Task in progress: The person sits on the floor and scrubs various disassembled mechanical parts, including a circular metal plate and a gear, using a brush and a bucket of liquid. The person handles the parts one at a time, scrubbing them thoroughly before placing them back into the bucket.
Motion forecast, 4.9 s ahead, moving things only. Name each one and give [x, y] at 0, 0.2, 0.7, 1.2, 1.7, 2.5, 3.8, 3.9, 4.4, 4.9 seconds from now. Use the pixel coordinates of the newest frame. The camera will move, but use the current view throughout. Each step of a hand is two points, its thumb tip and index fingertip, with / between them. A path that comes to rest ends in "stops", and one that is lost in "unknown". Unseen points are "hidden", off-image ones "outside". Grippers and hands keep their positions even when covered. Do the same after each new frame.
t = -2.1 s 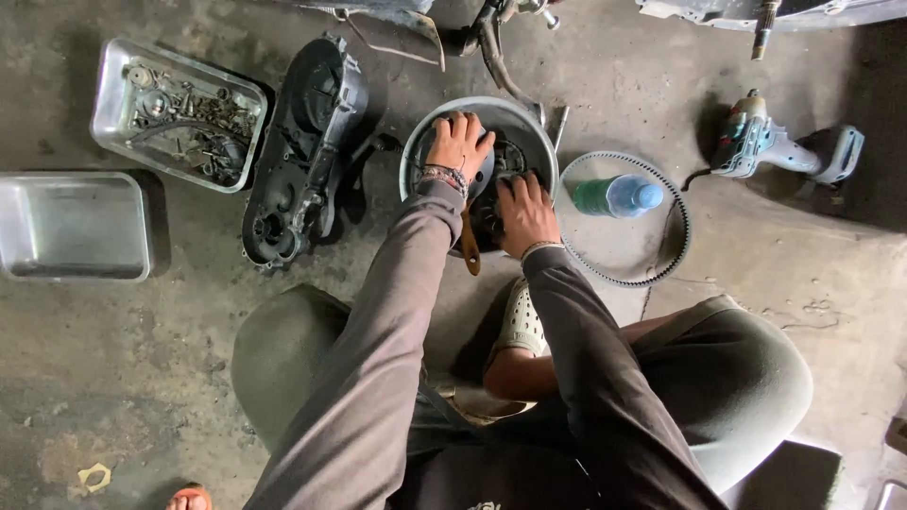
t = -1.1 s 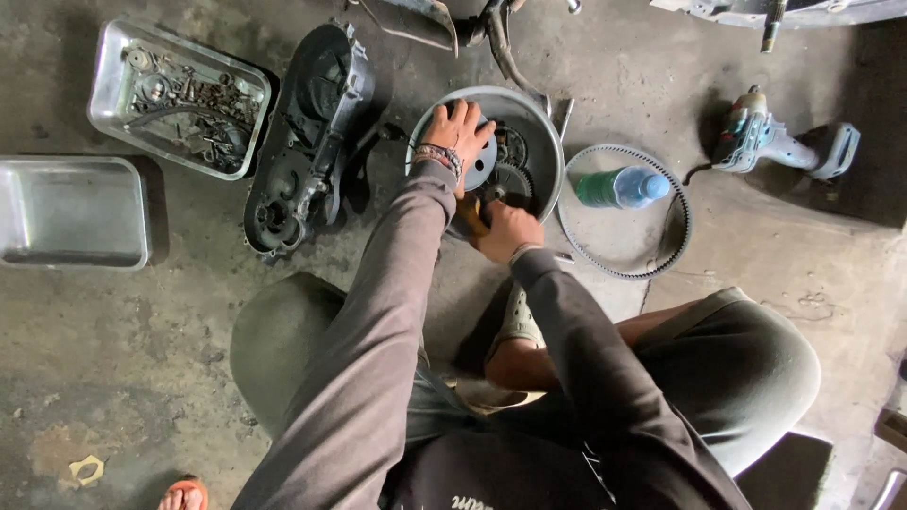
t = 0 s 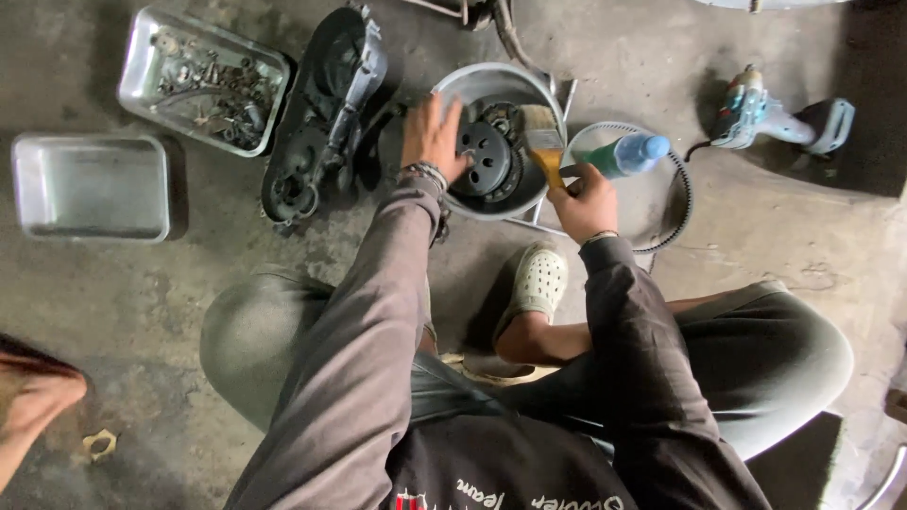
paintbrush with orange handle: [547, 153] [539, 145] [530, 157] [486, 190] [443, 239] [470, 256] stops
metal T-handle socket wrench: [554, 159] [554, 159] [554, 159] [554, 159] [554, 159] [554, 159] [564, 163] [573, 161] [436, 152] [444, 169]
small shiny metal sleeve: hidden hidden hidden hidden [381, 233] [494, 165] hidden hidden hidden hidden
left hand: [468, 161]/[456, 99] [435, 146]/[400, 119] [433, 176]/[429, 163] [437, 197]/[427, 200] [382, 227]/[375, 232] [512, 163]/[504, 165] [470, 218]/[464, 222] [472, 223]/[469, 217] [463, 159]/[447, 151] [446, 179]/[446, 176]
right hand: [554, 190]/[558, 172] [556, 188]/[557, 170] [532, 199]/[542, 194] [489, 227]/[503, 230] [461, 263]/[474, 255] [528, 182]/[555, 158] [547, 212]/[553, 207] [553, 206]/[557, 202] [469, 228]/[477, 224] [574, 229]/[578, 226]

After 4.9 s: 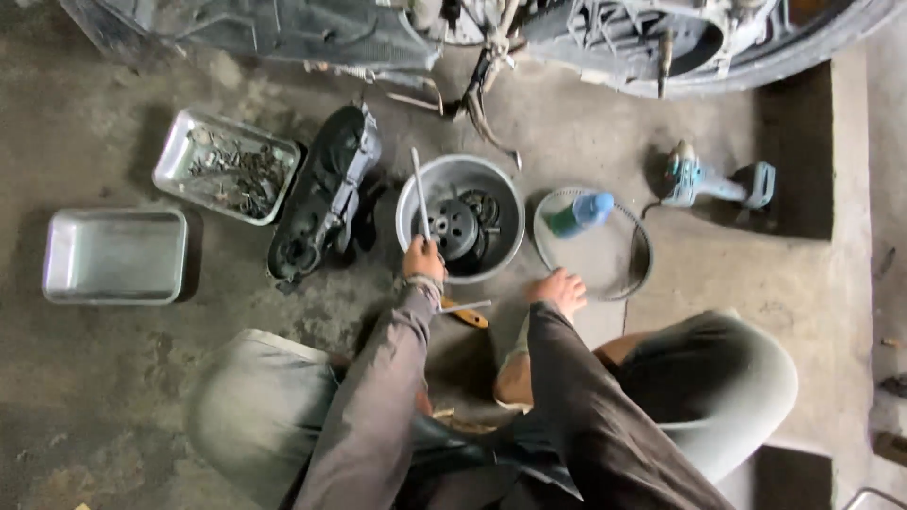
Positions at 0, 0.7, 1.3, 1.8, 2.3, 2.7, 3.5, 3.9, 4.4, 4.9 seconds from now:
metal T-handle socket wrench: [425, 227] [455, 216] [478, 210] [574, 171] [597, 129] [590, 127] [554, 128] [550, 129] [530, 144] [533, 151]
toothed rubber drive belt: [592, 244] [656, 219] hidden hidden hidden hidden hidden hidden hidden hidden
teal cordless impact wrench: [711, 181] [711, 181] [711, 181] [711, 181] [711, 181] [711, 180] [707, 179] [680, 150] [678, 162] [682, 158]
left hand: [431, 240]/[431, 239] [460, 228]/[453, 225] [478, 228]/[483, 237] [555, 185]/[565, 194] [578, 152]/[577, 165] [566, 164]/[576, 164] [530, 171]/[536, 175] [537, 166]/[545, 165] [518, 179]/[525, 180] [523, 182]/[533, 183]
right hand: [550, 283]/[554, 281] [612, 243]/[626, 238] outside outside unknown

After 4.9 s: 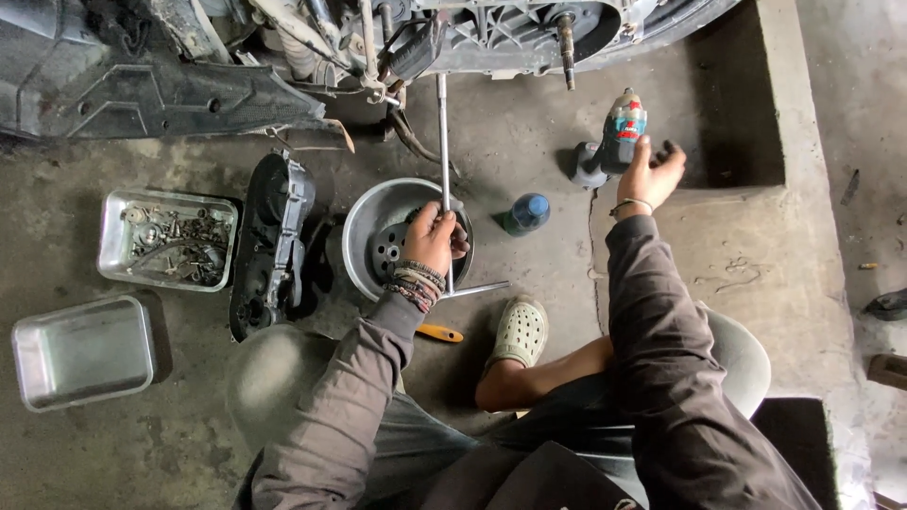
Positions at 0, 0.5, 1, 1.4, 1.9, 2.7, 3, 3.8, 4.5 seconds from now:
round metal clutch bell with holes: [393, 251] [393, 251] [393, 251] [393, 251] [393, 251] [400, 255] [401, 251] [375, 242] [363, 265]
metal T-handle socket wrench: [445, 187] [441, 187] [400, 219] [357, 262] [400, 276] [489, 259] [488, 257] [469, 264] [469, 264]
left hand: [451, 212]/[461, 209] [448, 206]/[456, 203] [403, 225]/[403, 224] [378, 268]/[378, 265] [414, 281]/[406, 278] [431, 277]/[384, 236] [434, 276]/[385, 228] [372, 234]/[357, 234] [299, 252]/[320, 249]
right hand: [637, 137]/[662, 141] [531, 221]/[545, 201] [553, 223]/[560, 203] [493, 223]/[510, 200] [420, 310]/[421, 298] [493, 287]/[499, 281] [491, 290]/[497, 282] [402, 277]/[402, 255] [387, 273]/[386, 254]

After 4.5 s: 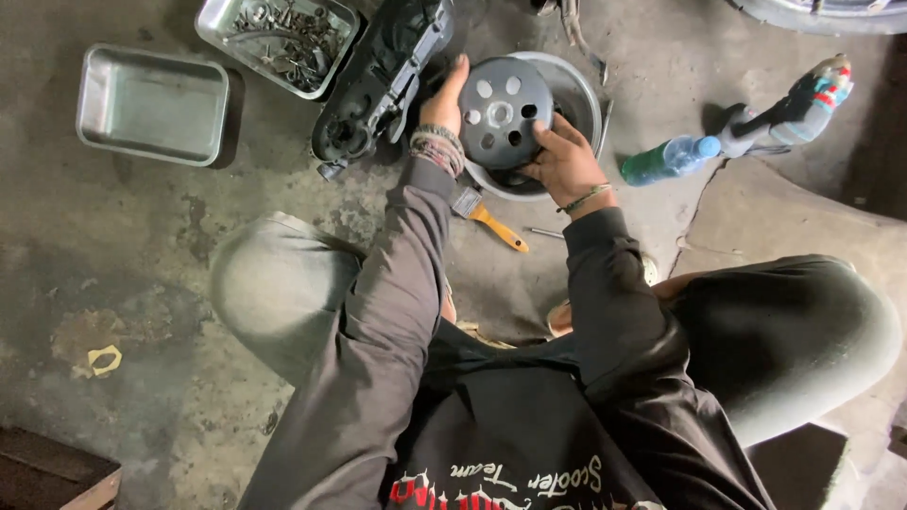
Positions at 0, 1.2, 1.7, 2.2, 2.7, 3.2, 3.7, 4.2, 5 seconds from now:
round metal clutch bell with holes: [502, 113] [499, 91] [498, 116] [499, 131] [472, 119] [479, 113] [472, 120] [481, 115] [485, 117]
paintbrush with orange handle: [485, 217] [489, 205] [621, 69] [580, 99] [522, 141] [584, 123] [565, 143] [514, 150] [509, 165]
left hand: [466, 58]/[467, 77] [445, 14]/[444, 43] [469, 85]/[469, 87] [473, 102]/[475, 109] [437, 107]/[441, 112] [444, 101]/[451, 108] [433, 105]/[440, 110] [448, 98]/[449, 103] [454, 105]/[458, 112]
right hand: [534, 125]/[530, 112] [513, 202]/[529, 203] [620, 63]/[637, 50] [541, 121]/[554, 107] [515, 145]/[532, 129] [549, 125]/[565, 132] [535, 135]/[552, 128] [501, 133]/[516, 121] [497, 140]/[507, 142]

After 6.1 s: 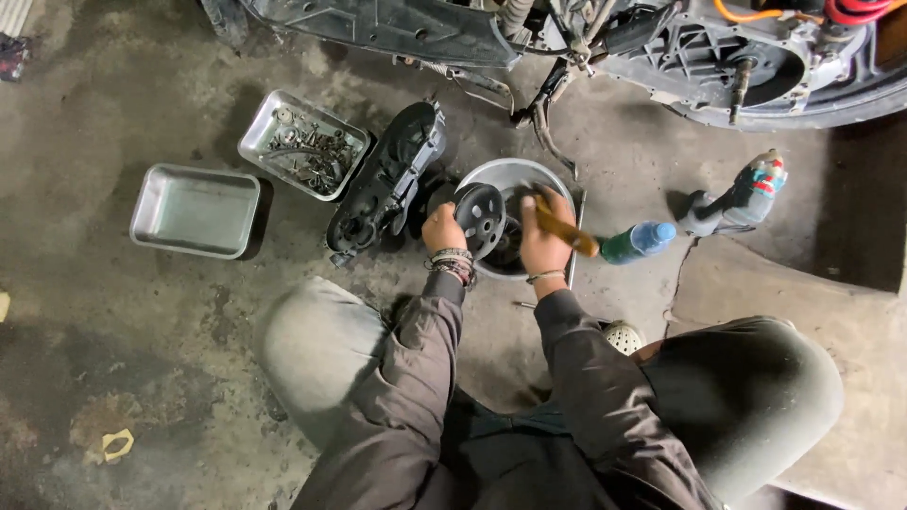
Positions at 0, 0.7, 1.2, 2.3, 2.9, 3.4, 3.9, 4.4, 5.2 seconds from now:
paintbrush with orange handle: [554, 224] [543, 239] [531, 232] [517, 235] [568, 217] [566, 212] [567, 209] [555, 203] [535, 216]
left hand: [450, 205]/[457, 211] [441, 202]/[445, 206] [436, 198]/[441, 206] [474, 179]/[473, 201] [437, 186]/[456, 189] [469, 202]/[480, 209] [466, 202]/[472, 206] [469, 207]/[474, 207] [479, 210]/[483, 213]
right hand: [523, 200]/[534, 190] [516, 232]/[529, 235] [506, 219]/[516, 211] [481, 224]/[495, 205] [529, 200]/[540, 191] [530, 198]/[553, 192] [521, 201]/[532, 200] [517, 208]/[525, 205] [504, 217]/[517, 216]

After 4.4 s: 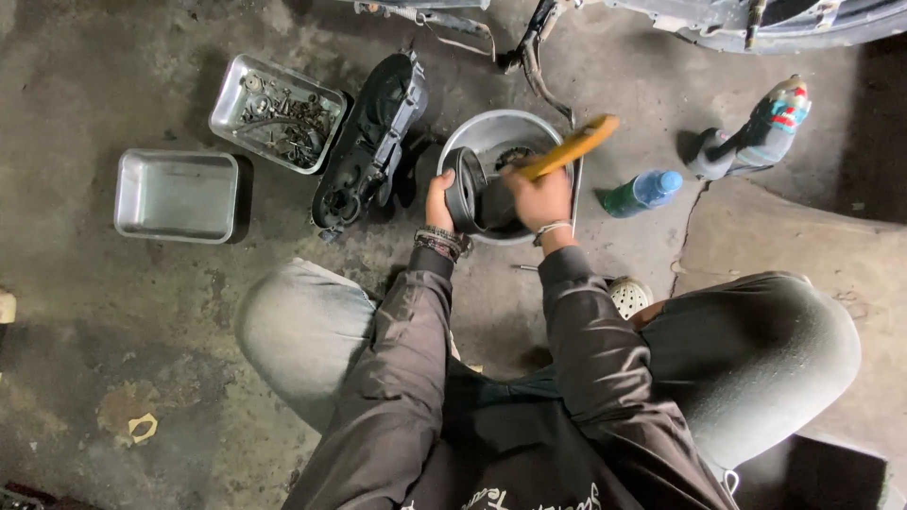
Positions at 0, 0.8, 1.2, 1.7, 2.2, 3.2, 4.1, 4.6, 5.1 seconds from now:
round metal clutch bell with holes: [466, 191] [472, 205] [478, 214] [478, 208] [482, 208] [471, 197] [472, 195] [474, 202] [476, 190]
paintbrush with orange handle: [550, 160] [530, 176] [540, 171] [519, 175] [525, 183] [501, 180] [508, 179] [501, 181] [517, 182]
left hand: [458, 172]/[465, 171] [469, 174]/[475, 176] [472, 185]/[478, 186] [473, 175]/[480, 177] [464, 178]/[477, 183] [454, 167]/[469, 168] [444, 162]/[472, 167] [439, 160]/[480, 182] [441, 164]/[485, 177]
right hand: [508, 169]/[518, 165] [496, 179]/[511, 177] [504, 183]/[516, 182] [489, 188]/[512, 178] [492, 178]/[514, 166] [469, 183]/[483, 160] [476, 176]/[495, 159] [482, 191]/[487, 170] [484, 192]/[495, 174]

